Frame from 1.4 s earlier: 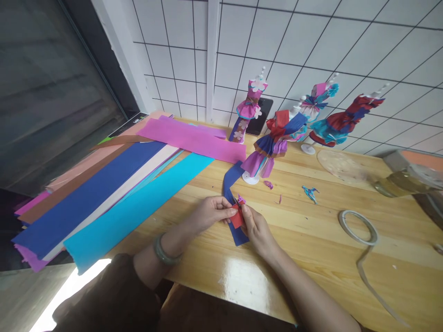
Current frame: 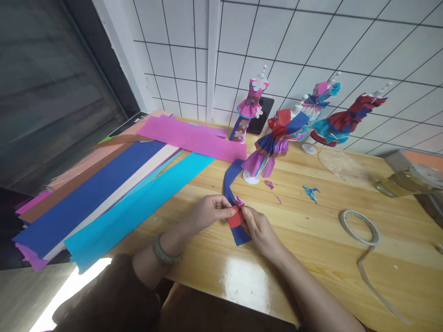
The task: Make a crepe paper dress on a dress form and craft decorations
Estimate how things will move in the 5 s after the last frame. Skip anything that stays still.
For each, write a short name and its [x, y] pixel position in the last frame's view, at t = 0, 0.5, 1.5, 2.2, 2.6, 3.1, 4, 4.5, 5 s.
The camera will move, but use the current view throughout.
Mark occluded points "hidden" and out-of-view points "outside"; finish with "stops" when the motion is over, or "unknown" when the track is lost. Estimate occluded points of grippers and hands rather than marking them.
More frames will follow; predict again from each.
small red and pink crepe paper piece: [236, 216] [233, 216] [230, 213] [231, 210] [231, 211] [231, 212] [230, 211] stops

